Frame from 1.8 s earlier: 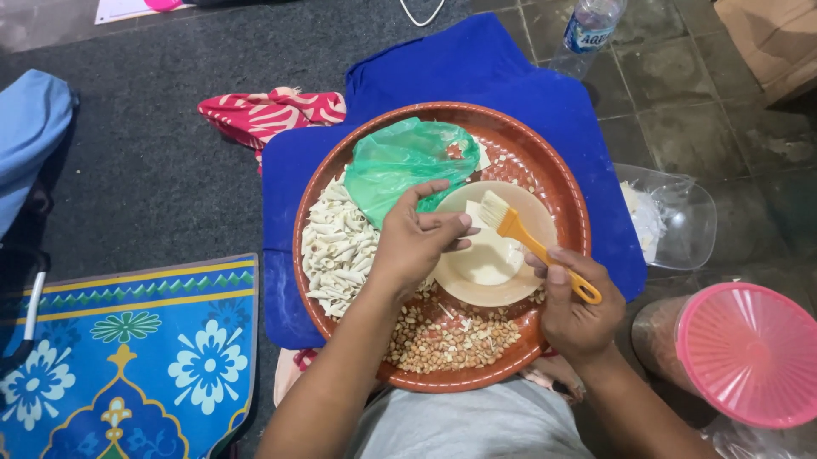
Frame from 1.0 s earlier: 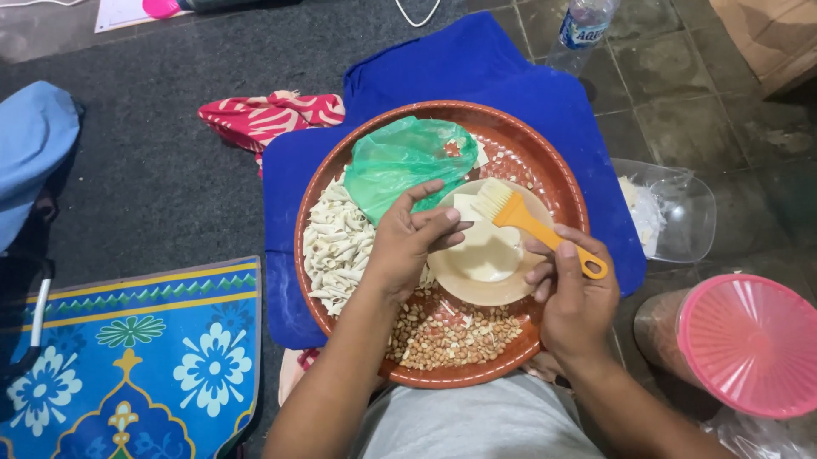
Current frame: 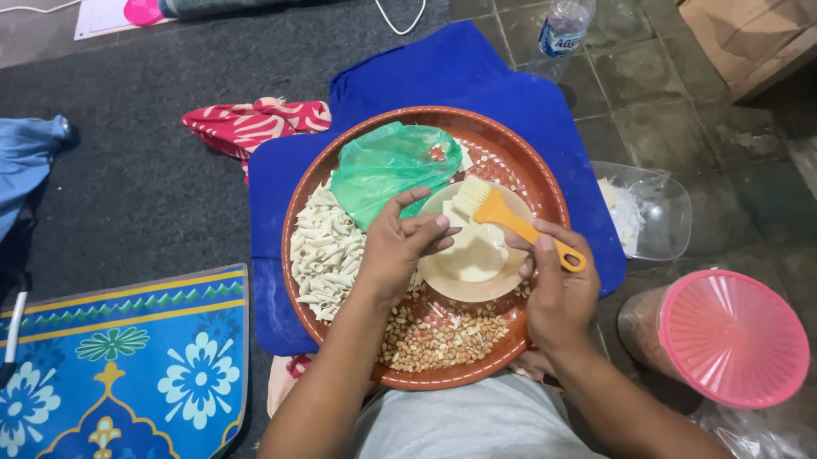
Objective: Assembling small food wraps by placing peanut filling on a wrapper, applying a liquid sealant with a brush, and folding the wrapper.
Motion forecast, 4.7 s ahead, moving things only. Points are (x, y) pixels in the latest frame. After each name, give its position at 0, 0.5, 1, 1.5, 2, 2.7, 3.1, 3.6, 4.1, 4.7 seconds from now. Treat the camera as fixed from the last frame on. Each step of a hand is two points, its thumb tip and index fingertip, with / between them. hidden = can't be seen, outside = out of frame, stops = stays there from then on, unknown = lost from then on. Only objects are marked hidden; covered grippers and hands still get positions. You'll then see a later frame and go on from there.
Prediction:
orange pastry brush: (517, 223) (517, 242) (524, 247) stops
small square dough wrapper: (454, 214) (433, 210) (421, 214) (425, 222) (432, 227) (438, 231) (440, 232) (439, 238) (453, 251) (453, 253)
left hand: (443, 221)/(426, 194) (423, 216)/(403, 192) (411, 223)/(387, 199) (417, 231)/(396, 205) (424, 234)/(403, 210) (428, 239)/(408, 213) (430, 240)/(412, 211) (430, 246)/(414, 218) (450, 254)/(430, 221) (445, 261)/(428, 220)
right hand: (544, 237)/(538, 223) (534, 239)/(531, 232) (449, 340)/(465, 347) (463, 341)/(468, 334) (469, 337)/(482, 326) (446, 348)/(453, 338) (429, 332)/(433, 333) (432, 339)/(430, 334) (463, 255)/(462, 252) (466, 255)/(462, 252)

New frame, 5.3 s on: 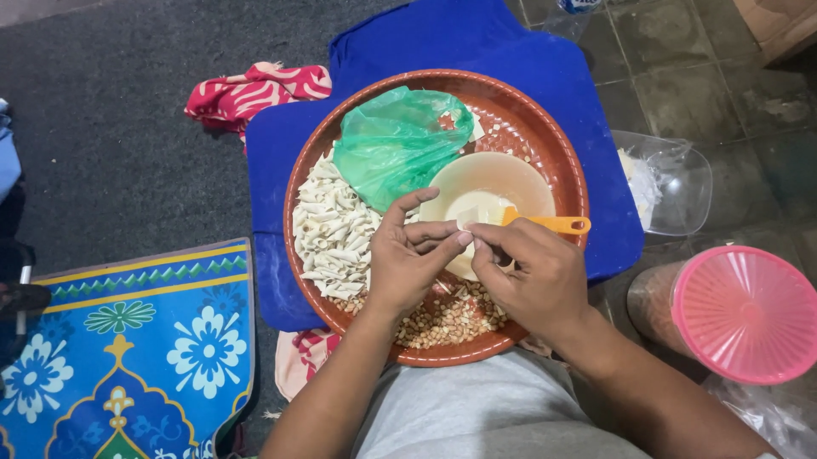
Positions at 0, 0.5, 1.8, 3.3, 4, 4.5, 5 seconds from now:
small square dough wrapper: (466, 223) (469, 226) (475, 229) (473, 230) (478, 235) stops
left hand: (465, 238)/(434, 194) (466, 239)/(432, 201) (472, 234)/(435, 213) (471, 238)/(438, 204) (477, 242)/(438, 210) (486, 251)/(440, 219) (480, 247)/(442, 208)
right hand: (481, 239)/(471, 233) (495, 236)/(484, 227) (494, 233)/(484, 228) (490, 245)/(479, 232) (491, 244)/(485, 237) (504, 255)/(486, 242) (511, 256)/(491, 240)

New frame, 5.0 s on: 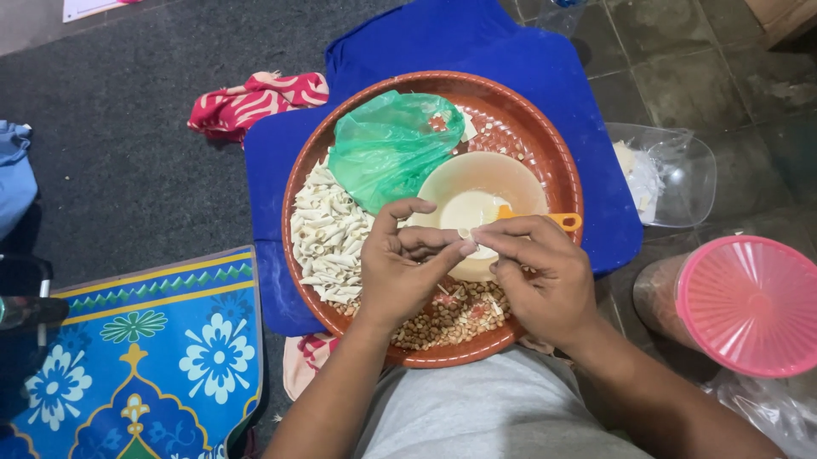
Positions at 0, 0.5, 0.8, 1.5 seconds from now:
left hand: (469, 246)/(431, 209) (465, 245)/(434, 209) (465, 252)/(438, 218) (473, 254)/(444, 232)
right hand: (499, 255)/(478, 239) (486, 249)/(482, 235) (486, 254)/(486, 241) (482, 248)/(483, 242)

